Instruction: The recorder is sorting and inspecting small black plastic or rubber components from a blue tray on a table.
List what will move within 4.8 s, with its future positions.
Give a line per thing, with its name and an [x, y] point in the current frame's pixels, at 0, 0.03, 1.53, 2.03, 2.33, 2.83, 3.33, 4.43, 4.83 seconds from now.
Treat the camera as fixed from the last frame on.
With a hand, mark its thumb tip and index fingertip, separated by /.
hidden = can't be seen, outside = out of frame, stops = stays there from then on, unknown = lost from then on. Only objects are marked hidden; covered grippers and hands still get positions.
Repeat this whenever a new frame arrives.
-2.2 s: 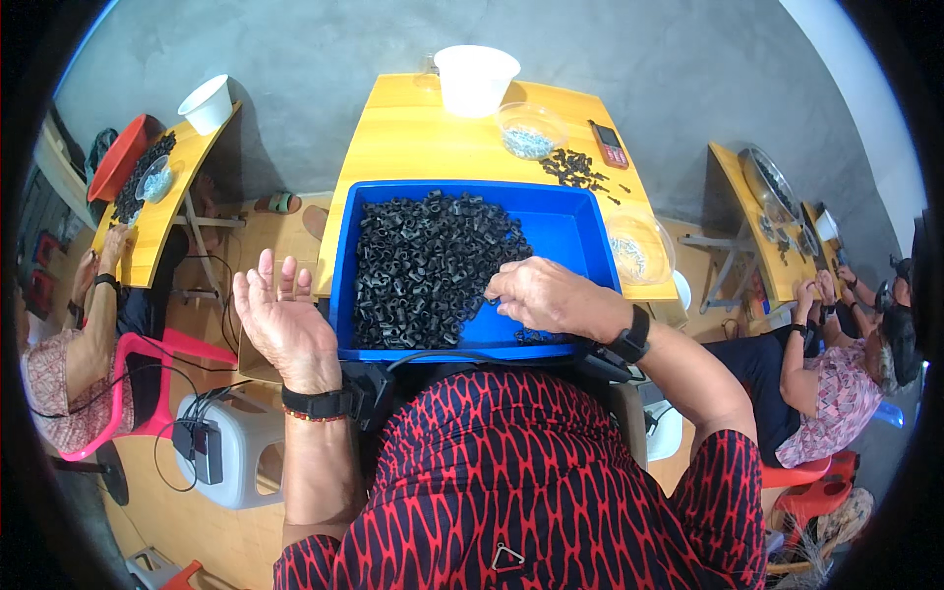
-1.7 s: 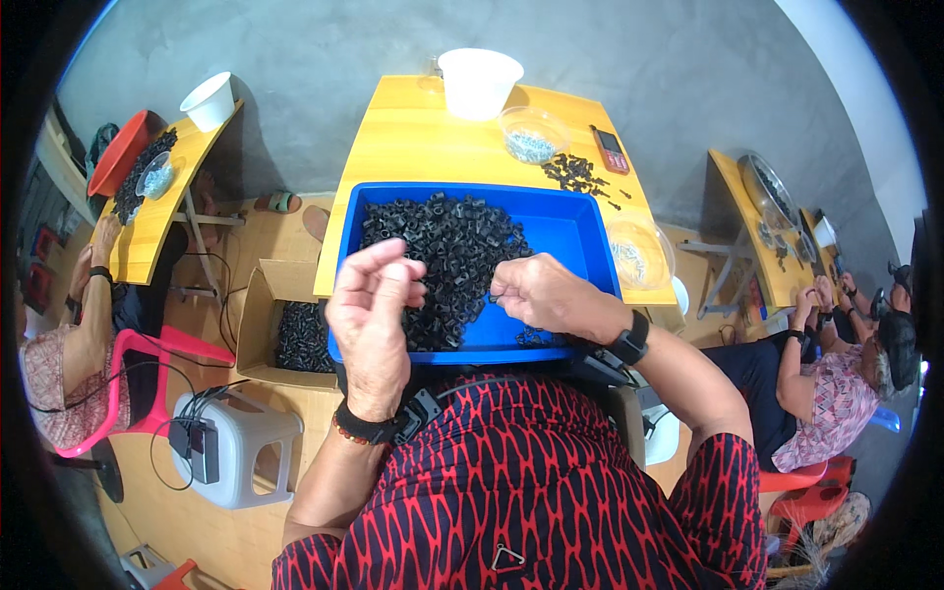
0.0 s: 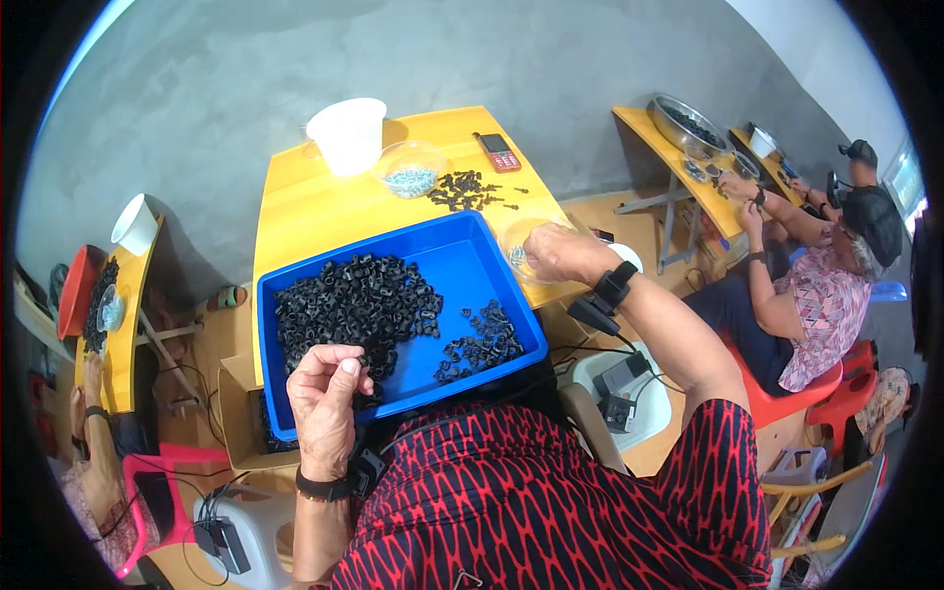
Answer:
black plastic cap: [363, 361] [362, 362] [369, 355] [372, 355] [374, 356] [382, 354] hidden [383, 355] [382, 355]
small metal spring: hidden hidden [423, 310] [420, 322] [412, 318] [391, 348] [377, 349] hidden hidden
left hand: [353, 360]/[354, 353] [353, 360]/[354, 353] [357, 354]/[367, 343] [363, 356]/[369, 343] [367, 359]/[372, 345] [375, 361]/[381, 343] unknown
right hand: [542, 264]/[539, 261] [541, 265]/[538, 261] [440, 307]/[433, 285] [431, 314]/[422, 295] [426, 312]/[414, 301] [408, 345]/[398, 332] [393, 351]/[383, 342] [409, 352]/[384, 346] [403, 353]/[372, 347]

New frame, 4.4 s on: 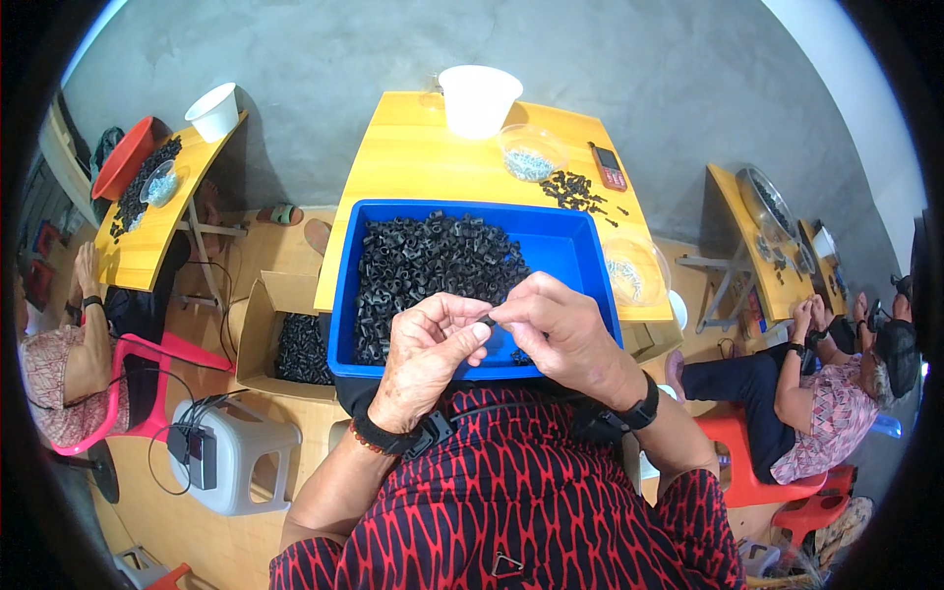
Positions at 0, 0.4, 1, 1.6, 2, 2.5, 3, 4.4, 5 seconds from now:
black plastic cap: [485, 320] [485, 320] [483, 320] [485, 321] [486, 322] [483, 322] [483, 326] [484, 319] [446, 291]
left hand: [485, 328]/[487, 310] [480, 325]/[477, 316] [478, 328]/[476, 317] [479, 326]/[479, 316] [482, 328]/[481, 318] [480, 327]/[478, 319] [478, 330]/[476, 322] [478, 323]/[478, 312] [438, 295]/[443, 281]
right hand: [515, 326]/[500, 312] [512, 325]/[491, 309] [506, 320]/[492, 311] [506, 319]/[494, 312] [506, 320]/[500, 313] [509, 320]/[499, 313] [507, 324]/[496, 319] [512, 321]/[504, 304] [535, 315]/[533, 309]

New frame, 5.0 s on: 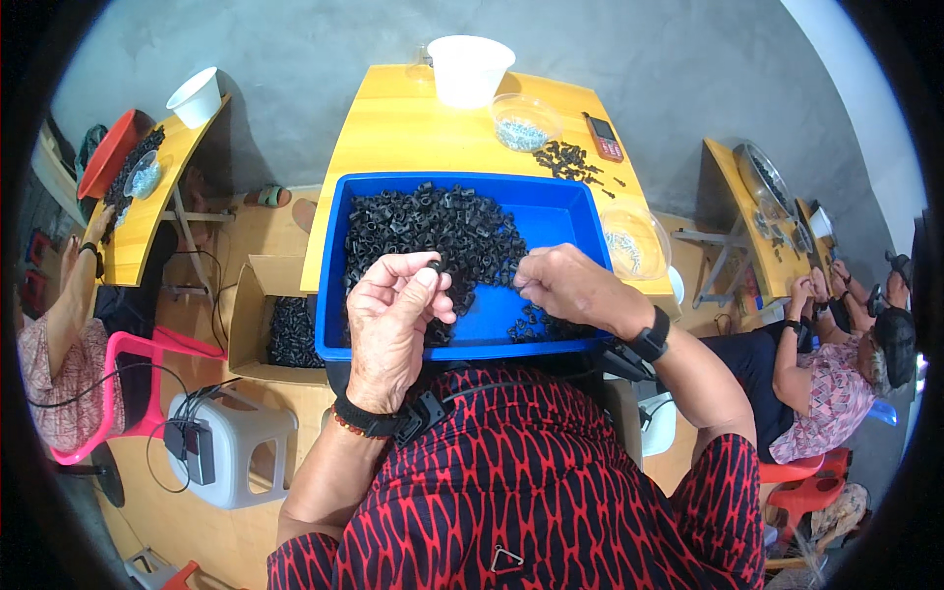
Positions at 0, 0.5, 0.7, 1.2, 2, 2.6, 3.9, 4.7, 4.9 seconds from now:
black plastic cap: [435, 267] [443, 270] [461, 284] [472, 296] [467, 288] [471, 291] [469, 287] [476, 294] [475, 296]
small black plastic plunger: hidden hidden [532, 240] [483, 282] [473, 282] [475, 285] [477, 287] stops
left hand: [427, 271]/[432, 256] [436, 274]/[439, 261] [453, 289]/[455, 275] [469, 300]/[469, 289] [463, 295]/[463, 283] [468, 298]/[464, 287] [464, 295]/[465, 290] [472, 299]/[476, 301] [472, 303]/[475, 304]
right hand: [530, 290]/[528, 283] [540, 241]/[529, 231] [540, 245]/[528, 232] [492, 288]/[486, 274] [482, 286]/[478, 274] [487, 287]/[482, 280] [486, 310]/[483, 274] [472, 316]/[500, 294] [469, 321]/[495, 297]

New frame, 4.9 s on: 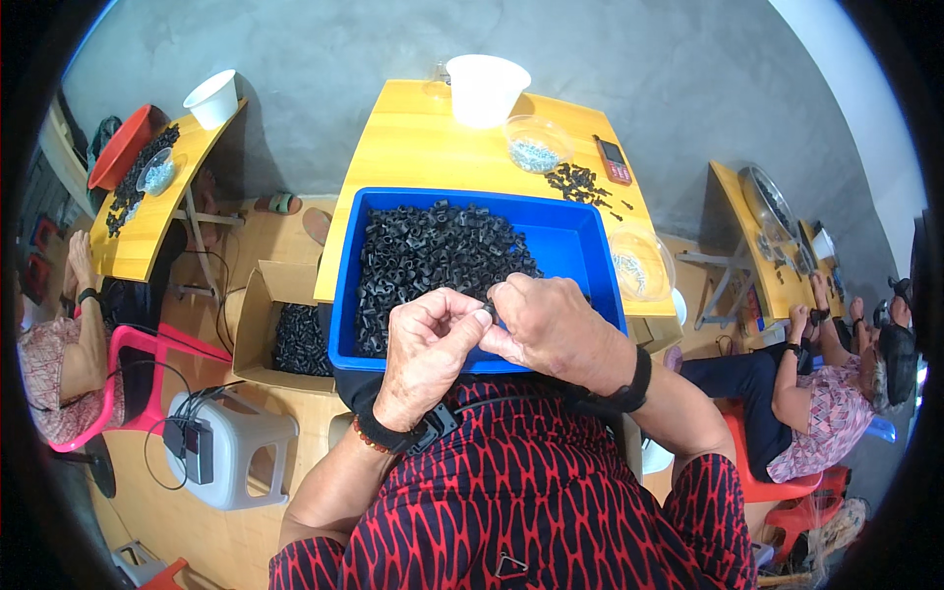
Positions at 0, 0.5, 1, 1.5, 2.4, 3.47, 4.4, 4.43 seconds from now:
black plastic cap: [490, 311] [416, 269] hidden hidden hidden hidden hidden hidden
small black plastic plunger: [494, 308] [419, 264] hidden hidden hidden hidden hidden hidden
black plastic cap: hidden hidden hidden [534, 278] [542, 248] [526, 255] [492, 238] [493, 238]
left hand: [487, 318]/[489, 318] [404, 272]/[411, 276] [251, 281]/[254, 278] [345, 294]/[328, 263] [335, 235]/[317, 213] [518, 262]/[507, 255] [490, 232]/[489, 234] [491, 232]/[489, 234]
right hand: [483, 335]/[509, 313] [514, 284]/[527, 264] [546, 290]/[538, 280] [548, 283]/[548, 274] [546, 257]/[548, 236] [535, 270]/[534, 229] [631, 282]/[630, 278] [631, 282]/[631, 278]

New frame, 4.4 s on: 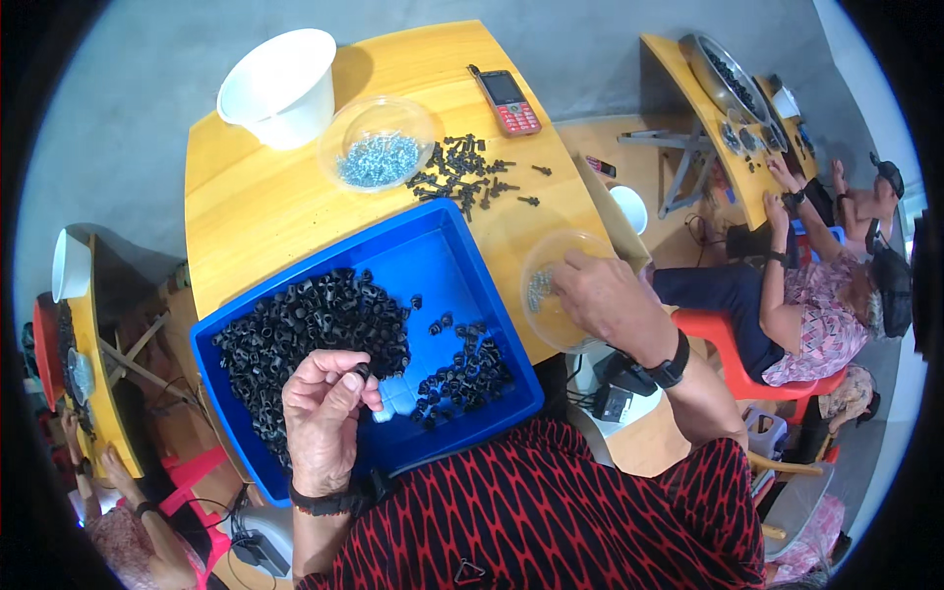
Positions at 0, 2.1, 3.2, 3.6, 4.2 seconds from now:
black plastic cap: [361, 370] [380, 366] [376, 367] [369, 366] [309, 355]
left hand: [354, 373]/[357, 359] [371, 373]/[375, 356] [368, 372]/[369, 359] [362, 370]/[363, 356] [301, 366]/[305, 349]
right hand: [568, 292]/[567, 285] [396, 353]/[382, 343] [400, 367]/[379, 357] [396, 367]/[372, 358] [436, 307]/[424, 300]

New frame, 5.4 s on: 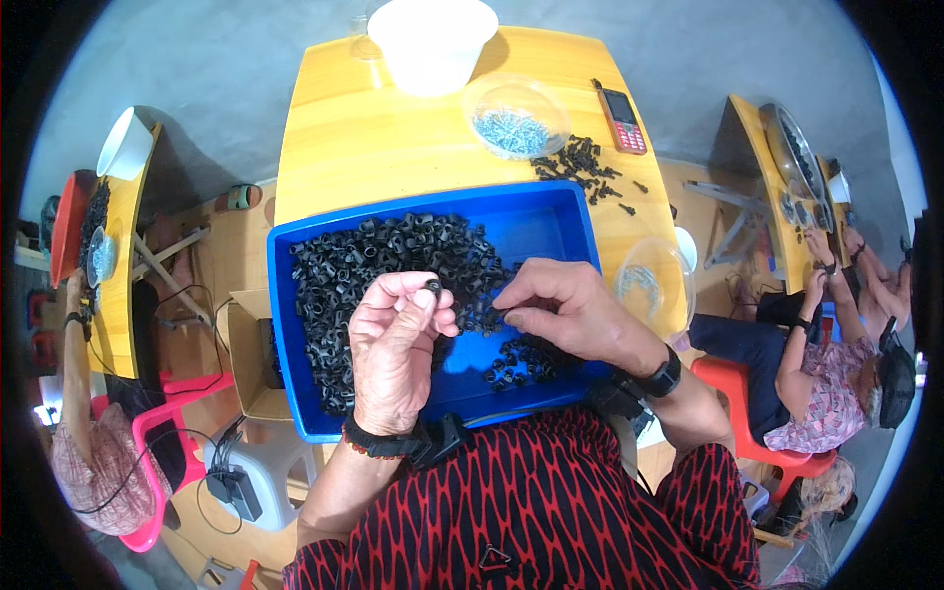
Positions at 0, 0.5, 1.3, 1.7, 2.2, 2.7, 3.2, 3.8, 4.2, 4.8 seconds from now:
black plastic cap: [432, 288] [466, 304] [467, 299] [468, 301] [468, 301] [471, 301] [484, 307] [482, 308] [383, 327] [210, 381]
small black plastic plunger: [500, 314] [495, 298] [483, 281] [471, 290] [471, 293] [476, 297] [487, 300] [484, 301] [385, 316] [203, 375]
left hand: [420, 293]/[425, 280] [455, 304]/[459, 295] [459, 303]/[463, 289] [461, 307]/[461, 296] [461, 307]/[460, 293] [461, 305]/[458, 304] [475, 315]/[475, 304] [474, 314]/[474, 314] [382, 340]/[375, 325] [201, 391]/[207, 380]
right hand: [517, 317]/[504, 305] [502, 307]/[496, 289] [494, 284]/[485, 269] [481, 294]/[475, 282] [487, 301]/[477, 286] [488, 315]/[478, 273] [479, 325]/[494, 303] [476, 323]/[488, 298] [524, 243]/[517, 234] [503, 298]/[496, 288]

